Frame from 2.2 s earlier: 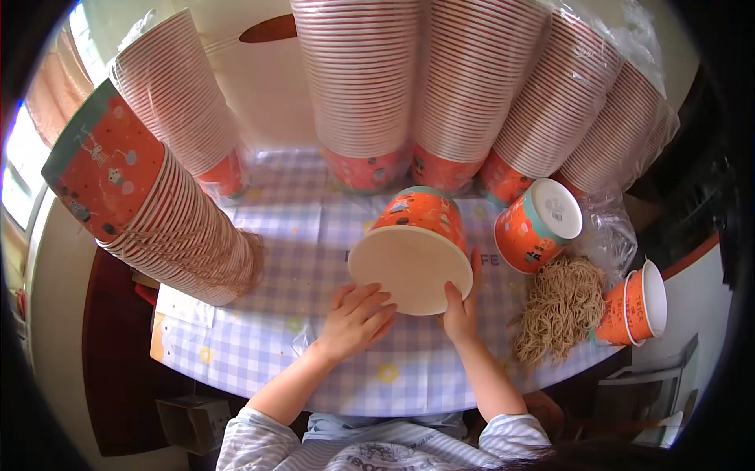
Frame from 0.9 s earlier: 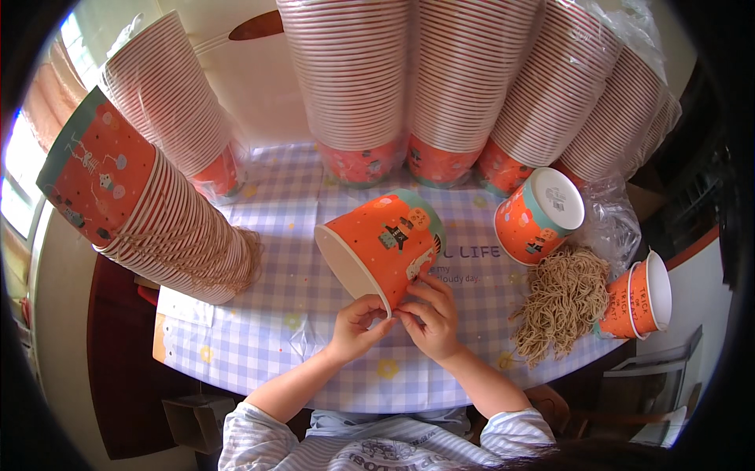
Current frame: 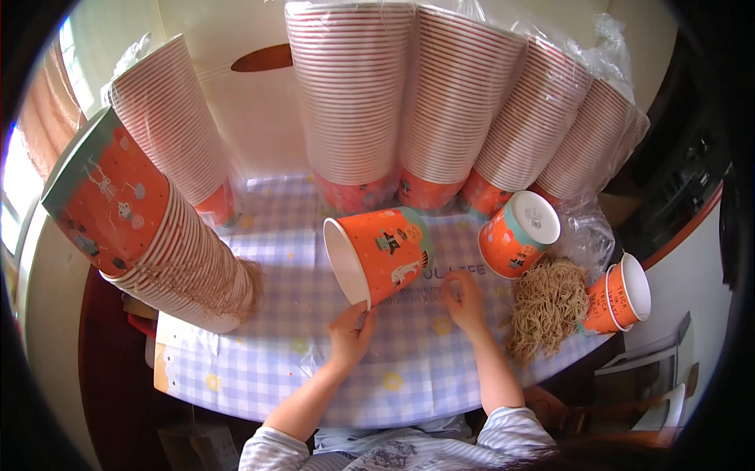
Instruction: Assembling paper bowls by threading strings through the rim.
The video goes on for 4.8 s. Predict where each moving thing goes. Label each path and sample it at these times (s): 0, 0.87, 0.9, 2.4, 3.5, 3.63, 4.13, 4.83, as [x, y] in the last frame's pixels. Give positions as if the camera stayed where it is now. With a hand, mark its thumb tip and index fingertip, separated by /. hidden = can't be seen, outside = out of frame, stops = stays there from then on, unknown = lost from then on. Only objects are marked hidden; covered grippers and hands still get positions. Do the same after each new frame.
orange paper bowl with green base: [376, 254] [312, 241] [311, 241] [387, 277] [362, 261] [374, 258] [353, 244] [359, 247]
piece of tan twine: hidden hidden hidden hidden hidden [510, 356] [505, 356] [389, 298]
left hand: [372, 310]/[371, 300] [316, 300]/[314, 294] [315, 300]/[313, 294] [388, 350]/[391, 340] [383, 315]/[391, 299] [390, 316]/[399, 303] [379, 300]/[373, 291] [380, 306]/[374, 295]
right hand: [443, 289]/[446, 282] [438, 339]/[462, 311] [436, 338]/[462, 310] [337, 350]/[319, 331] [471, 321]/[469, 315] [507, 312]/[506, 307] [483, 306]/[484, 302] [394, 297]/[395, 291]

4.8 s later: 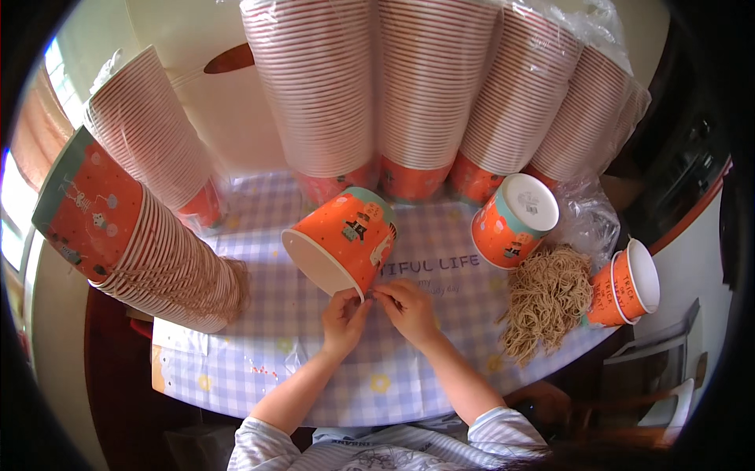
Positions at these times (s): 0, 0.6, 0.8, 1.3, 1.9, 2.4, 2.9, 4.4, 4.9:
orange paper bowl with green base: [342, 243] [342, 243] [343, 243] [344, 244] [346, 245] [344, 244] [345, 244] [348, 272] [335, 281]
left hand: [367, 303]/[360, 292] [366, 306]/[359, 294] [367, 307]/[359, 293] [356, 303]/[360, 290] [358, 303]/[362, 296] [358, 302]/[363, 294] [360, 301]/[364, 291] [378, 257]/[380, 253] [382, 263]/[384, 262]
right hand: [379, 294]/[379, 287] [375, 300]/[376, 293] [375, 299]/[376, 292] [375, 298]/[377, 293] [375, 300]/[376, 295] [377, 299]/[378, 292] [378, 299]/[378, 293] [401, 255]/[396, 243] [389, 272]/[383, 264]

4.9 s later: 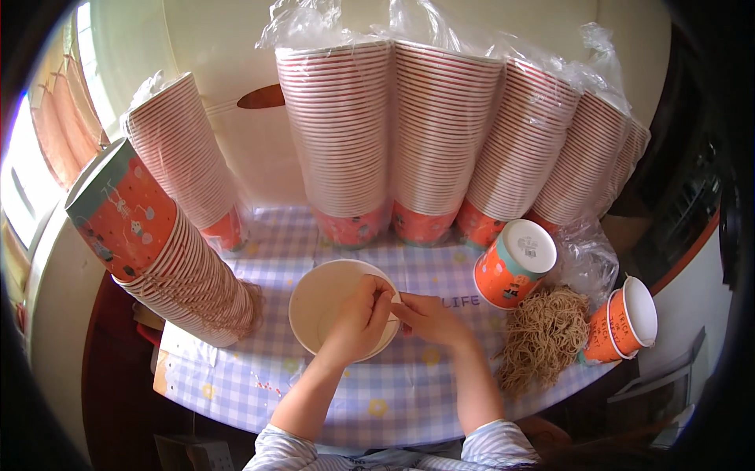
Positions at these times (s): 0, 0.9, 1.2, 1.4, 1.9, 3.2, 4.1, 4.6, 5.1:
left hand: [388, 296]/[390, 295] [403, 307]/[400, 298] [404, 307]/[403, 305] [404, 307]/[403, 302] [411, 313]/[409, 309] [391, 311]/[384, 305] stops
right hand: [394, 305]/[389, 298] [411, 306]/[410, 298] [420, 298]/[424, 290] [425, 300]/[428, 285] [431, 307]/[423, 303] [396, 318]/[405, 295] [398, 303]/[411, 287] stops

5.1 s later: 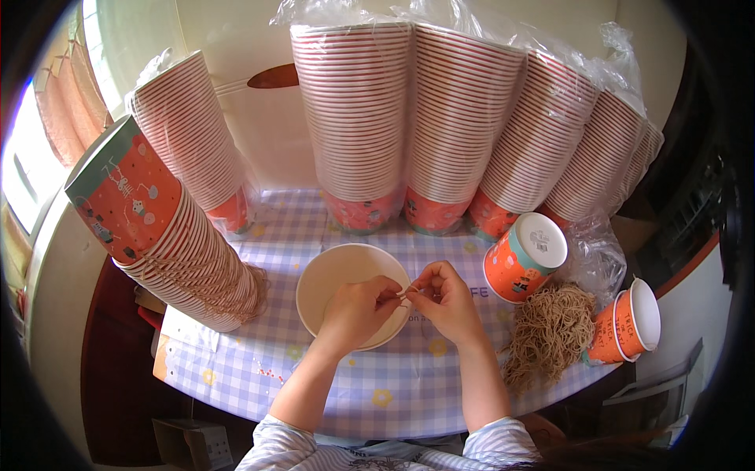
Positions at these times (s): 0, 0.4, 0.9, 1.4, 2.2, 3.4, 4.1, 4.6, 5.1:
orange paper bowl with green base: [354, 297] [352, 297] [354, 298] [353, 298] [350, 296] [346, 295] [354, 265] [381, 249] [379, 248]
piece of tan twine: [403, 296] [405, 300] [408, 306] [405, 306] [402, 300] [394, 300] [384, 305] [389, 298] [379, 303]
left hand: [399, 297]/[397, 293] [397, 302]/[396, 296] [400, 304]/[398, 301] [402, 311]/[405, 303] [394, 297]/[392, 295] [384, 282]/[381, 281] [364, 315]/[362, 310] [357, 282]/[352, 277] [379, 325]/[375, 322]
right hand: [407, 294]/[419, 280] [407, 294]/[416, 284] [413, 316]/[412, 300] [415, 303]/[416, 297] [416, 301]/[414, 294] [412, 310]/[406, 307] [415, 325]/[414, 319] [396, 338]/[397, 340] [374, 337]/[370, 334]

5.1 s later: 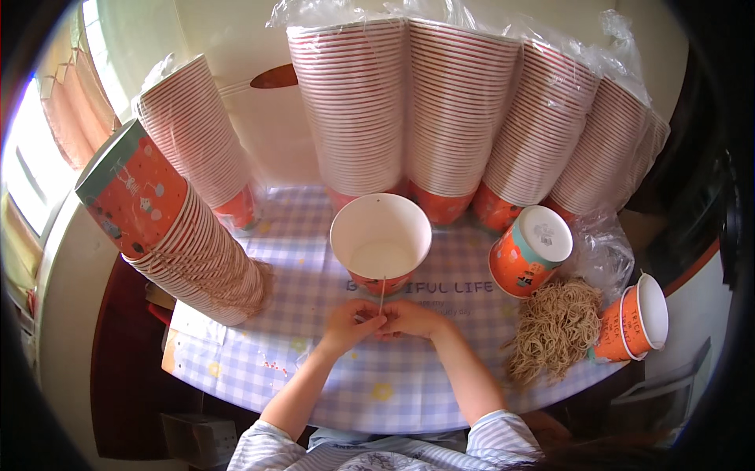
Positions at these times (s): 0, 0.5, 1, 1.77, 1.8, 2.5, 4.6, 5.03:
orange paper bowl with green base: [380, 243] [380, 243] [380, 243] [380, 243] [380, 243] [380, 243] [383, 251] [401, 263]
piece of tan twine: [382, 297] [383, 300] [384, 309] [391, 321] [391, 321] [390, 323] [439, 318] [489, 333]
left hand: [382, 319]/[379, 316] [384, 321]/[380, 319] [389, 288]/[386, 289] [386, 294]/[382, 289] [384, 294]/[381, 289] [384, 291]/[386, 290] [346, 282]/[351, 272] [433, 300]/[432, 295]
right hand: [377, 331]/[374, 328] [379, 332]/[379, 330] [383, 344]/[386, 343] [391, 302]/[382, 299] [391, 301]/[383, 300] [384, 311]/[382, 313] [455, 347]/[454, 341] [499, 393]/[473, 385]

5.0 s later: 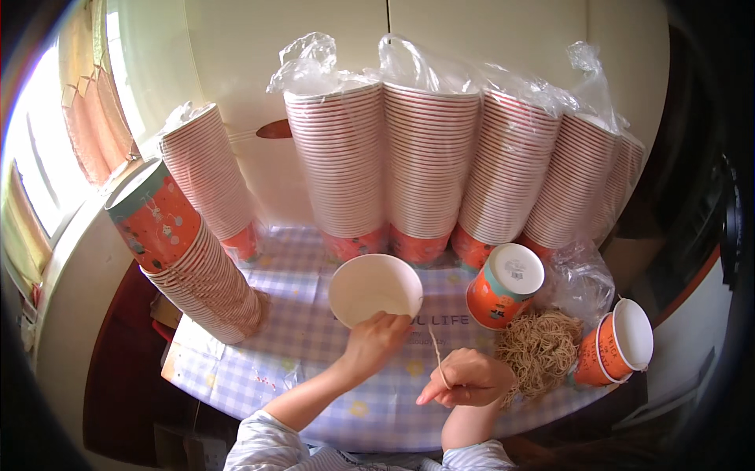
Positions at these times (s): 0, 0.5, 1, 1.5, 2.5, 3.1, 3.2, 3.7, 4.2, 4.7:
orange paper bowl with green base: [375, 294] [364, 296] [360, 294] [360, 294] [386, 306] [391, 315] [387, 314] [399, 313] stops
piece of tan twine: [436, 351] [403, 319] [376, 328] [356, 332] [429, 347] [421, 344] [422, 360] stops
left hand: [405, 328]/[404, 324] [378, 354]/[387, 345] [355, 347]/[360, 330] [326, 306]/[332, 299] [342, 308]/[346, 302] [353, 334]/[352, 329] [355, 338]/[356, 334] [361, 323]/[360, 324] [366, 314]/[367, 319] [370, 314]/[370, 318]
right hand: [442, 403]/[423, 396] [407, 309]/[395, 313] [374, 331]/[365, 332] [352, 338]/[327, 338] [380, 348]/[389, 341] [397, 314]/[385, 295] [390, 311]/[398, 290] [378, 328]/[373, 320] [385, 325]/[378, 315] [380, 325]/[379, 317]

